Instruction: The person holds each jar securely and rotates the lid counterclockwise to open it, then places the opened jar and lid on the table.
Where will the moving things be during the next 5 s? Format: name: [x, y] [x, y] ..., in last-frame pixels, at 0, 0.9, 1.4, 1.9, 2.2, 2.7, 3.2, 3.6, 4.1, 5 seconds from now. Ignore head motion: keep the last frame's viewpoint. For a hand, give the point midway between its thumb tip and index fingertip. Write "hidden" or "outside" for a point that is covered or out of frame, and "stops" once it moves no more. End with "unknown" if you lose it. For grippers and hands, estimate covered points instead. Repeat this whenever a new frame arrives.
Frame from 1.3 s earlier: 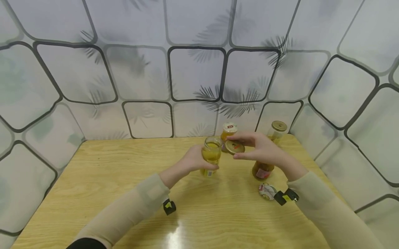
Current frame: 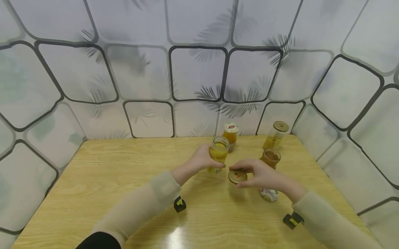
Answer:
tall glass jar of yellow fruit: [218, 155] [219, 161] [221, 163] [223, 164] stops
gold metal lid: [238, 176] [235, 194] [234, 198] [233, 199] [232, 200] [232, 201] [230, 200] stops
left hand: [223, 160] [225, 164] [226, 166] [228, 167] stops
right hand: [233, 176] [230, 195] [229, 199] [229, 200] [229, 201] [230, 200] [227, 199] stops

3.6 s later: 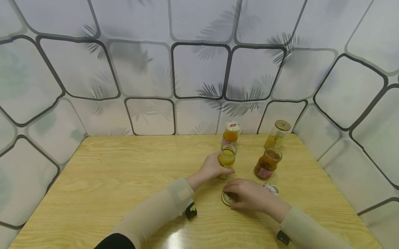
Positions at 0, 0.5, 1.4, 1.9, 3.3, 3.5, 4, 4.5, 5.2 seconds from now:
right hand: [228, 197] [228, 197] [227, 198] [228, 197] [237, 136] [238, 129] [238, 126] [235, 132] [229, 135]

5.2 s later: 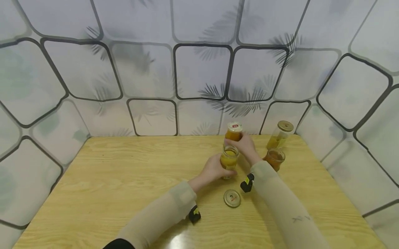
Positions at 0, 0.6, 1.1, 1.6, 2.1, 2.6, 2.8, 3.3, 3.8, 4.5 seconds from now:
orange fruit jar with purple label: [233, 138] [232, 137] [232, 137] [232, 137] [232, 137] [234, 137] [236, 134] [240, 122] [239, 111] [232, 113]
white lid with red logo: [235, 127] [235, 126] [235, 127] [235, 127] [235, 127] [237, 127] [239, 123] [244, 108] [241, 93] [235, 93]
left hand: [233, 167] [233, 167] [233, 167] [234, 167] [234, 168] [234, 168] [234, 168] [235, 169] [232, 167] [210, 157]
right hand: [231, 136] [229, 135] [229, 135] [229, 135] [229, 135] [230, 136] [233, 132] [236, 120] [233, 110] [225, 111]

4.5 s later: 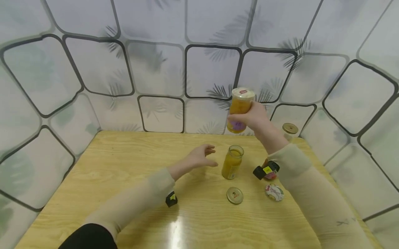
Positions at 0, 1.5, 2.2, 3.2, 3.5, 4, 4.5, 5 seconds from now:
orange fruit jar with purple label: [239, 113] [207, 146] [203, 147] stops
white lid with red logo: [243, 93] [210, 128] [206, 127] [206, 129] [205, 126] [197, 125] [192, 132] [185, 143]
left hand: [216, 155] [214, 123] [220, 130] [212, 130] [210, 128] [203, 126] [198, 133] [190, 144]
right hand: [233, 111] [199, 145] [196, 144] [198, 143] [197, 144] [195, 145] [197, 147] [194, 149]

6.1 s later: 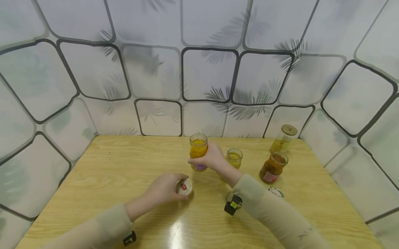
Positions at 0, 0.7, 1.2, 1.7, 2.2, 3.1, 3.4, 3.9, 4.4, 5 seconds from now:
orange fruit jar with purple label: [199, 153] [195, 158] [193, 161] [190, 163] stops
white lid with red logo: [185, 187] [188, 198] [189, 200] stops
left hand: [187, 189] [190, 202] [191, 203] [191, 203] [189, 203] [190, 203] [189, 204] [188, 203] [186, 206] [184, 206]
right hand: [192, 155] [190, 159] [187, 162] [184, 165] stops

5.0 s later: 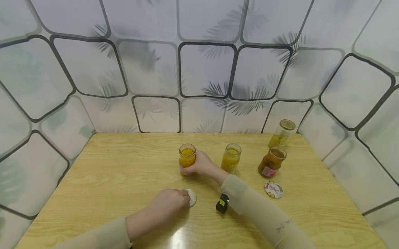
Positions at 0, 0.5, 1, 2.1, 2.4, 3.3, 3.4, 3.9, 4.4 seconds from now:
right hand: [182, 164] [181, 163] [182, 152] [220, 117] [236, 109] [274, 109] [279, 110] [290, 118] unknown

